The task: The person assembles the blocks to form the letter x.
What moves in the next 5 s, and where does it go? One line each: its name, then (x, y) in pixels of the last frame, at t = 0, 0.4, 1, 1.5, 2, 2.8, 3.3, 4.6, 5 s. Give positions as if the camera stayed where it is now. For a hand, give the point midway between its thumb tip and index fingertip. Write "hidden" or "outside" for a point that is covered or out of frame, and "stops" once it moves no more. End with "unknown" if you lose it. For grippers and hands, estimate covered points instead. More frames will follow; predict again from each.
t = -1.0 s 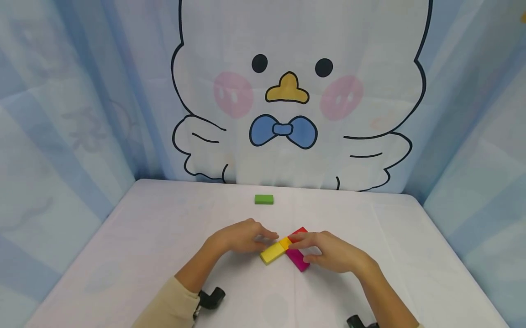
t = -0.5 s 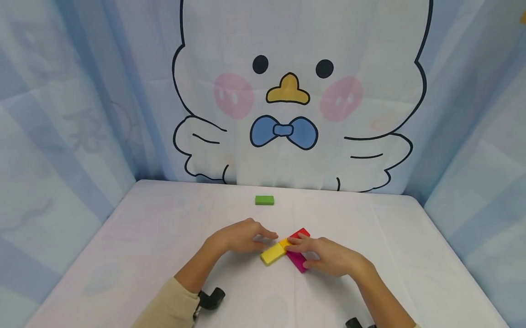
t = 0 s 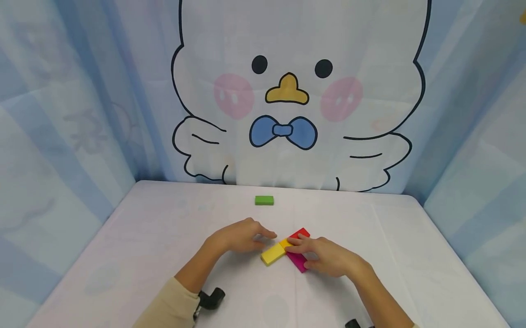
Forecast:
green rectangular block: (264, 200) (264, 200) (264, 200) (264, 200) (265, 200) (266, 204) (270, 209) (272, 221) (272, 225)
left hand: (272, 242) (267, 233) (262, 206) (266, 201) (267, 199) (268, 201) (273, 207) (276, 222) (277, 225)

